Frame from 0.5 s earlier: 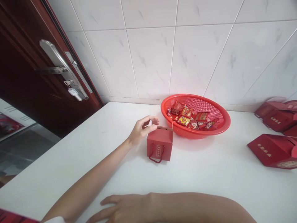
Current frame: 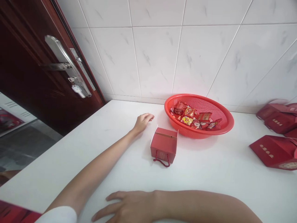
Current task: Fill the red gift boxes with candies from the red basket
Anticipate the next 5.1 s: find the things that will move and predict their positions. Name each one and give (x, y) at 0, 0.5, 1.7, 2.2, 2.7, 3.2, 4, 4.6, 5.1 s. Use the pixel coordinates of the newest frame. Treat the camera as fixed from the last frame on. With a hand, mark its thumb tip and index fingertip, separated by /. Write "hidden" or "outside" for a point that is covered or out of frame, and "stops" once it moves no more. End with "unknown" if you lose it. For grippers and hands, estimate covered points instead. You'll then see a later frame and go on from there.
red gift box with rope handles: (164, 146) (164, 146) (164, 146) (168, 149) (174, 154) (172, 152) (177, 149) (177, 151) (178, 156)
left hand: (154, 113)/(155, 120) (155, 118)/(152, 115) (149, 130)/(147, 131) (157, 126)/(156, 133) (174, 141)/(172, 143) (172, 156)/(163, 148) (177, 154)/(179, 132) (179, 152)/(160, 151) (171, 174)/(174, 135)
right hand: outside outside (179, 129)/(178, 134) (176, 134)/(188, 143) (181, 140)/(188, 145) (183, 139)/(187, 142) (185, 131)/(189, 134) (190, 139)/(188, 136) (192, 165)/(184, 142)

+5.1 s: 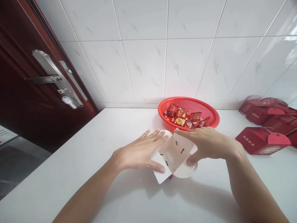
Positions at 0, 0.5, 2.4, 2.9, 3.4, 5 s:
handful of wrapped candy packets: hidden hidden (191, 123) (191, 123) (190, 122) (192, 112)
right hand: (187, 161)/(178, 141) (188, 166)/(179, 143) (193, 131)/(189, 130) (192, 130)/(188, 127) (192, 130)/(187, 125) (190, 108)/(192, 109)

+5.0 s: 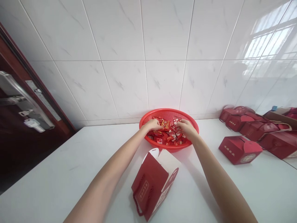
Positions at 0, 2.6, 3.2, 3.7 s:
right hand: (173, 122)/(175, 124) (176, 118)/(178, 119) stops

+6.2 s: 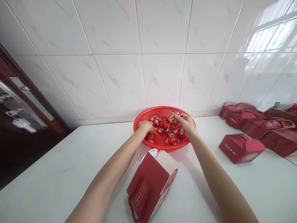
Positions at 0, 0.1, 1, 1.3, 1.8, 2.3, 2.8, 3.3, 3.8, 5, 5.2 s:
red gift box with rope handles: (152, 186) (152, 186) (152, 186) (152, 186) (152, 186) (152, 186) (152, 186) (152, 186) (152, 186) (149, 193) (147, 197)
handful of wrapped candy packets: (176, 121) (176, 121) (175, 120) (175, 120) (175, 120) (174, 120) (171, 121) (170, 121) (170, 121) (161, 129) (143, 160)
right hand: (173, 114)/(174, 117) (173, 114)/(175, 117) (174, 114)/(175, 116) (173, 114)/(176, 117) (173, 114)/(176, 118) (173, 114)/(174, 117) (169, 116)/(171, 120) (168, 117)/(169, 119) (167, 118)/(169, 120) (163, 128)/(158, 125) (148, 159)/(144, 156)

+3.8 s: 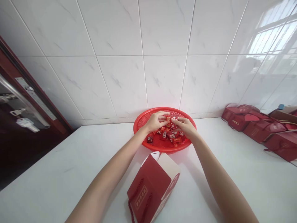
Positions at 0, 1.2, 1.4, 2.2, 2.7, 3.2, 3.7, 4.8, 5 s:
red gift box with rope handles: (153, 188) (151, 194) (150, 197) (144, 211) (147, 206) (148, 205) (147, 205) (148, 204) (148, 202)
handful of wrapped candy packets: (172, 122) (164, 131) (145, 163) (135, 209) (141, 203) (143, 200) (139, 203) (141, 216) (142, 213)
left hand: (168, 123)/(171, 115) (154, 172)/(148, 178) unknown
right hand: (169, 119)/(170, 122) (165, 130)/(160, 127) (150, 162)/(147, 159) (134, 212)/(132, 222) (144, 192)/(137, 204) (153, 184)/(140, 194) (147, 186)/(138, 196) (150, 207)/(154, 219) (145, 197)/(148, 213)

